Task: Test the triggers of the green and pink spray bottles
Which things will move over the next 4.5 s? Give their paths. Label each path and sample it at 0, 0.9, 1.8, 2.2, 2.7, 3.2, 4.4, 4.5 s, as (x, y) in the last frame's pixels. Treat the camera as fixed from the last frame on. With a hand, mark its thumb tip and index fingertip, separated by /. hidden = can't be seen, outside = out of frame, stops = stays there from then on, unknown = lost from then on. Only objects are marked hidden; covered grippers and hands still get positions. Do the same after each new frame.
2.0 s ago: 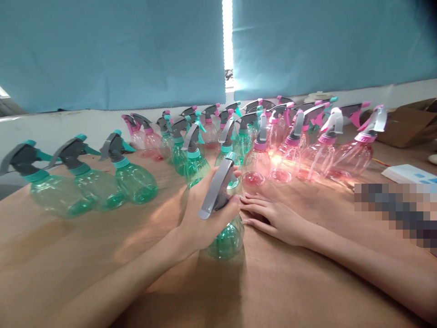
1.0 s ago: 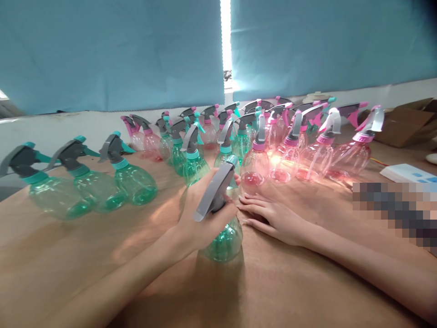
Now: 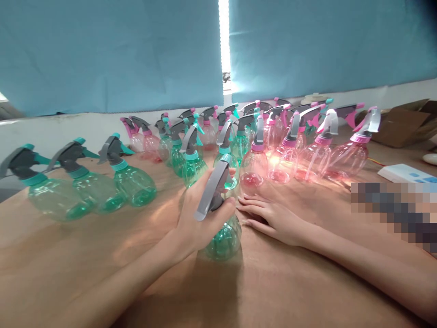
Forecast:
green spray bottle: (219, 218) (219, 218) (219, 219) (219, 219) (218, 218) (218, 216) (179, 218) (170, 222)
left hand: (233, 196)/(233, 176) (233, 198)/(236, 179) (233, 198)/(236, 179) (232, 196)/(234, 178) (229, 201)/(231, 192) (229, 199)/(233, 188) (187, 196)/(183, 180) (178, 198)/(174, 181)
right hand: (247, 224)/(235, 210) (247, 224)/(234, 210) (247, 224)/(235, 209) (246, 224)/(235, 208) (246, 224)/(235, 208) (246, 223)/(235, 209) (170, 263)/(179, 212) (154, 258)/(163, 211)

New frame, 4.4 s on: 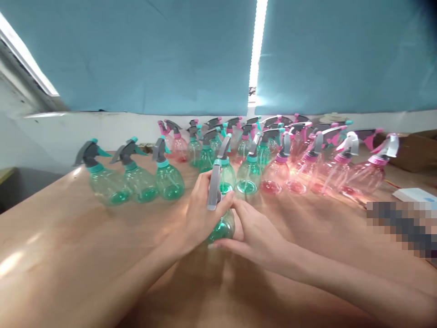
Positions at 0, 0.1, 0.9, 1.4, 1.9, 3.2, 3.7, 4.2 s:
green spray bottle: (219, 210) (211, 213) (196, 179) (196, 172) (196, 169) stops
green spray bottle: (226, 168) (226, 168) (226, 168) (226, 168) (221, 171) (262, 219) stops
left hand: (229, 192)/(224, 179) (222, 193)/(216, 179) (174, 212)/(180, 212) (181, 216)/(183, 218) (184, 216)/(186, 213) (277, 202)/(269, 185) (266, 201)/(269, 189) (269, 205)/(267, 203)
right hand: (214, 245)/(218, 205) (201, 239)/(206, 202) (187, 189)/(201, 174) (189, 184)/(201, 163) (223, 180)/(231, 162) (260, 249)/(263, 220) (268, 240)/(258, 212) (268, 236)/(259, 213)

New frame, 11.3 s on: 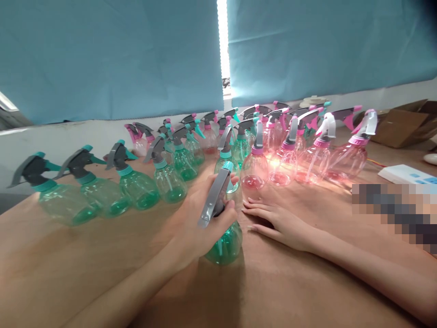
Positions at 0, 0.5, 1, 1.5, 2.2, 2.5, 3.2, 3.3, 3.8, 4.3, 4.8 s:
left hand: (228, 202)/(235, 185) (232, 201)/(236, 185) (235, 211)/(236, 188) (233, 208)/(235, 180) (236, 207)/(237, 184) (234, 205)/(235, 189) (235, 205)/(236, 179) (235, 205)/(236, 180) (239, 201)/(237, 181) stops

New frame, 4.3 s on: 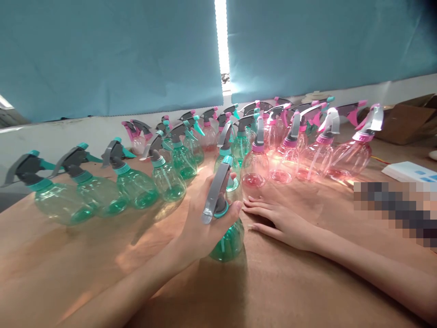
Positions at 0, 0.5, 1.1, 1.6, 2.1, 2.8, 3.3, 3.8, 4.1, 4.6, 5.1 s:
green spray bottle: (223, 218) (222, 217) (223, 218) (223, 217) (219, 219) (220, 214) (220, 215) (195, 209) (193, 191) (196, 173) (195, 168)
left hand: (238, 201)/(236, 179) (237, 200)/(234, 179) (236, 201)/(235, 178) (236, 201)/(236, 177) (229, 200)/(229, 192) (228, 197)/(229, 185) (231, 199)/(228, 178) (214, 190)/(203, 171) (173, 200)/(164, 180) (176, 217)/(178, 212) (180, 215)/(180, 211)
right hand: (252, 229)/(240, 209) (252, 229)/(240, 209) (252, 229)/(240, 209) (252, 229)/(240, 209) (251, 229)/(241, 209) (251, 229)/(241, 209) (251, 238)/(240, 210) (191, 235)/(199, 203) (189, 206)/(195, 182) (192, 184)/(200, 166) (205, 180)/(209, 163)

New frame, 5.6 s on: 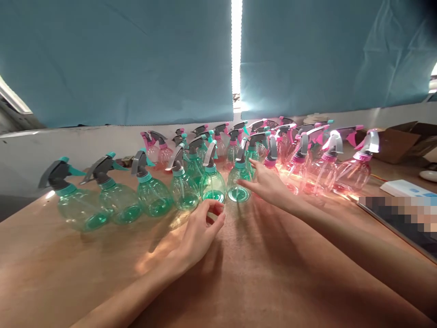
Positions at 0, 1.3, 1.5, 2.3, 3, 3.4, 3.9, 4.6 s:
green spray bottle: (240, 174) (254, 234) (254, 230) (260, 226) (257, 227) (254, 227) (253, 221) (253, 221)
left hand: (224, 213)/(224, 209) (271, 215)/(265, 193) (262, 211)/(270, 189) (271, 211)/(279, 192) (270, 212)/(273, 200) (264, 212)/(268, 207) (265, 204)/(267, 192) (265, 204)/(268, 194)
right hand: (238, 181)/(247, 159) (248, 278)/(250, 221) (268, 264)/(251, 216) (276, 245)/(260, 215) unknown

